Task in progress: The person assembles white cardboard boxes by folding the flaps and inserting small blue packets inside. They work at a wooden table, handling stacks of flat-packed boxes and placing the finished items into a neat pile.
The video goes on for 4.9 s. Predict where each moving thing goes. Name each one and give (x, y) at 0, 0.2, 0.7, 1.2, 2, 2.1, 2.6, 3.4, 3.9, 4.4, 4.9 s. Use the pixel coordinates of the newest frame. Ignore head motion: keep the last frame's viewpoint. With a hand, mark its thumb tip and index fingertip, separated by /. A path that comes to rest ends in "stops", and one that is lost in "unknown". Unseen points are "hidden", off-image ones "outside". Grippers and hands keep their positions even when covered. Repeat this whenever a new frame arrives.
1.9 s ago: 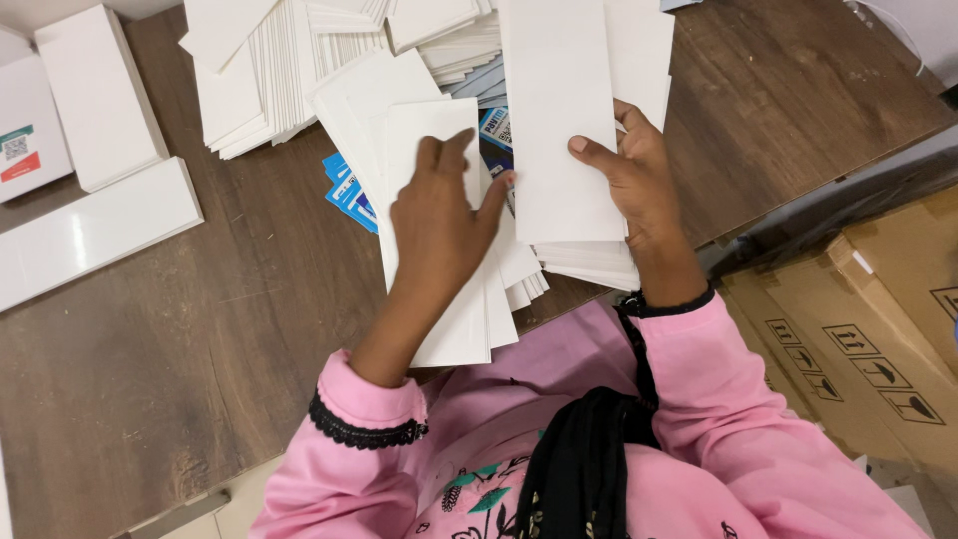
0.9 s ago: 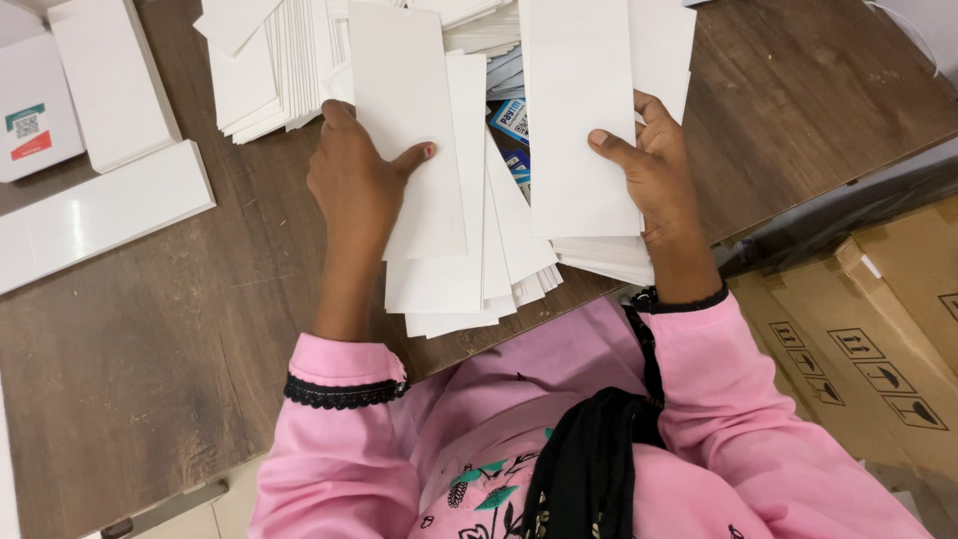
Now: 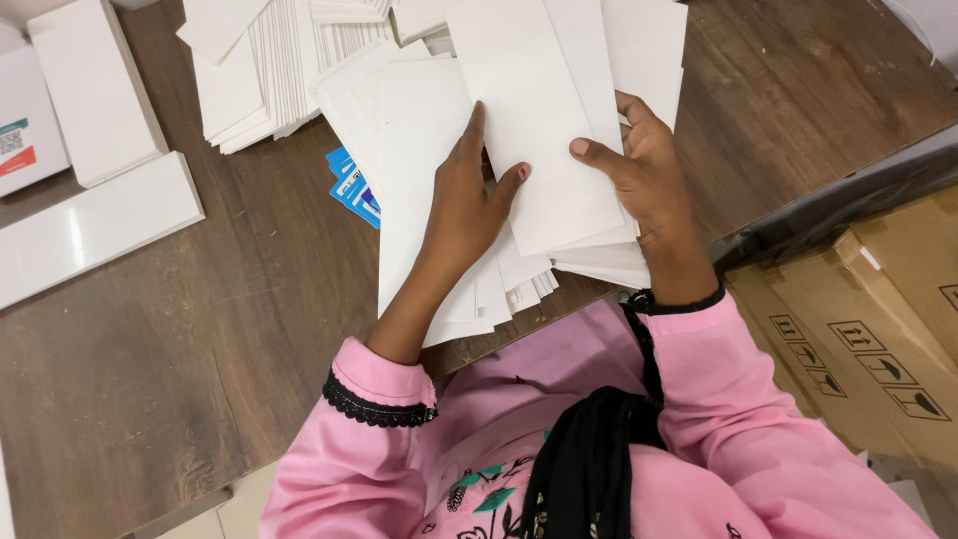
stack of flat white boxes: (560, 111) (563, 109) (560, 111) (562, 114) (553, 123) (552, 124) (564, 120) (570, 126) (556, 121) (539, 153) (409, 173)
flat white box: (419, 187) (419, 187) (429, 184) (425, 186) (544, 138) (544, 139) (555, 124) (559, 132) hidden hidden hidden
flat white box: hidden hidden hidden hidden (420, 192) (420, 192) (427, 187) (414, 171) (525, 129) (521, 132) hidden
left hand: (525, 167)/(476, 107) (509, 165)/(467, 102) (463, 192)/(372, 156) (414, 178)/(376, 173) (532, 163)/(471, 98) (531, 167)/(483, 104) (451, 206)/(367, 183) (388, 165)/(363, 164) (497, 198)/(471, 137) (505, 186)/(449, 114) (389, 169)/(323, 99)
right hand: (572, 146)/(590, 101) (579, 140)/(590, 101) (587, 136)/(591, 96) (588, 137)/(592, 97) (576, 141)/(590, 101) (571, 150)/(590, 103) (589, 139)/(598, 100) (592, 143)/(600, 104) (573, 151)/(600, 101) (576, 143)/(601, 65) (464, 139)/(491, 48)

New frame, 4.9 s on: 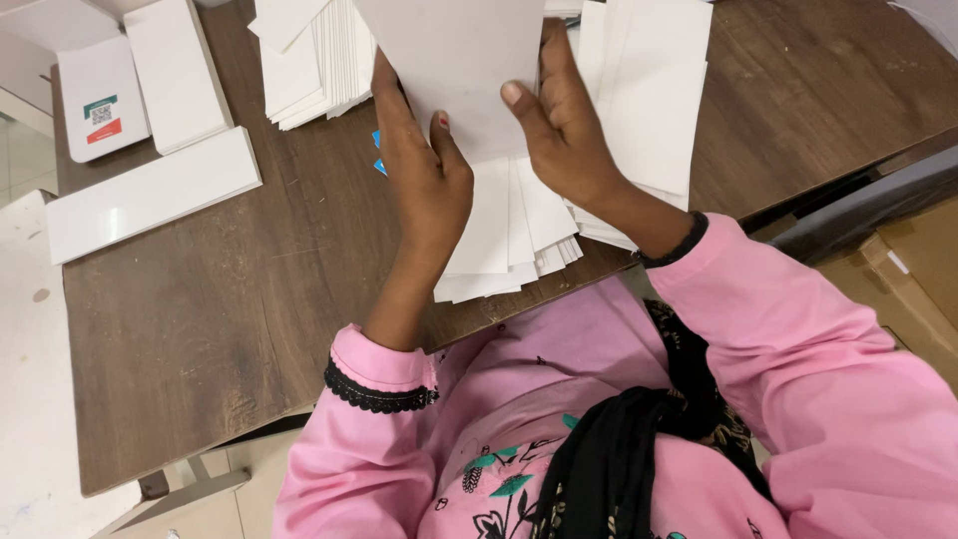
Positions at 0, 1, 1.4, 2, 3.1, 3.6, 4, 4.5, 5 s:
stack of flat white boxes: (467, 60) (391, 88) (256, 148) (127, 169) (180, 187) (164, 185) stops
flat white box: hidden (403, 123) (403, 123) (403, 123) (403, 123) (403, 123) (403, 123) (464, 126) (529, 7)
left hand: (434, 122)/(388, 50) (253, 19)/(238, 54) (155, 170)/(102, 141) (62, 232)/(27, 222) (124, 227)/(71, 225) (126, 214)/(34, 236) (300, 181)/(255, 147) (456, 186)/(439, 174) (519, 99)/(508, 107)
right hand: (501, 94)/(527, 12) (503, 151)/(487, 100) (397, 148)/(400, 114) (238, 159)/(218, 109) (274, 195)/(258, 127) (294, 185)/(285, 120) (422, 90)/(417, 61) (523, 92)/(523, 74) (540, 53)/(546, 17)

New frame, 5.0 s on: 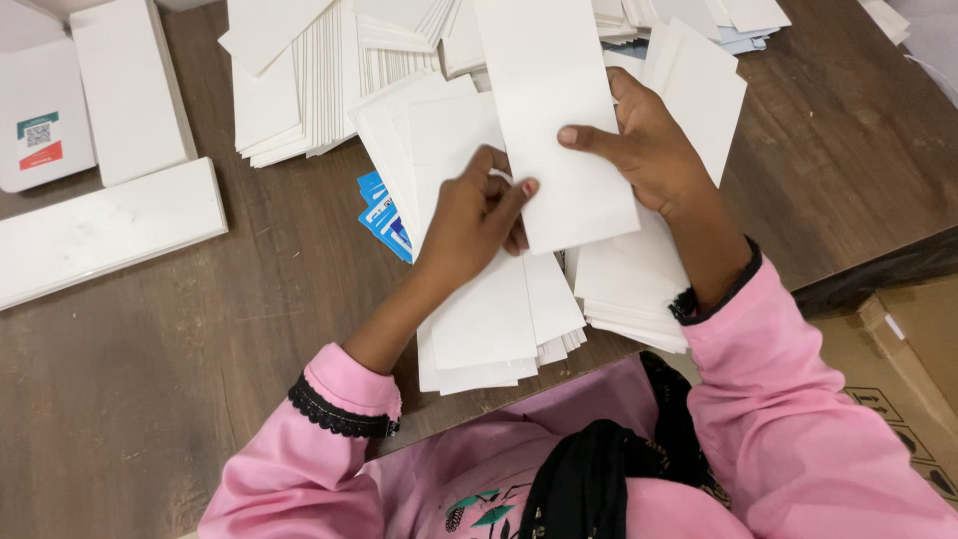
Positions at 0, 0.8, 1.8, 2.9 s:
flat white box: (557, 108) (568, 117) (529, 93) (586, 135)
flat white box: (472, 277) (448, 215) (416, 152) (527, 141)
flat white box: hidden (517, 258) (517, 258) (461, 217)
left hand: (529, 184)/(516, 187) (461, 200)/(375, 136) (387, 106)/(351, 49) (422, 140)/(371, 101)
right hand: (558, 135)/(565, 86) (581, 130)/(587, 84) (549, 107)/(546, 84) (545, 109)/(554, 76)

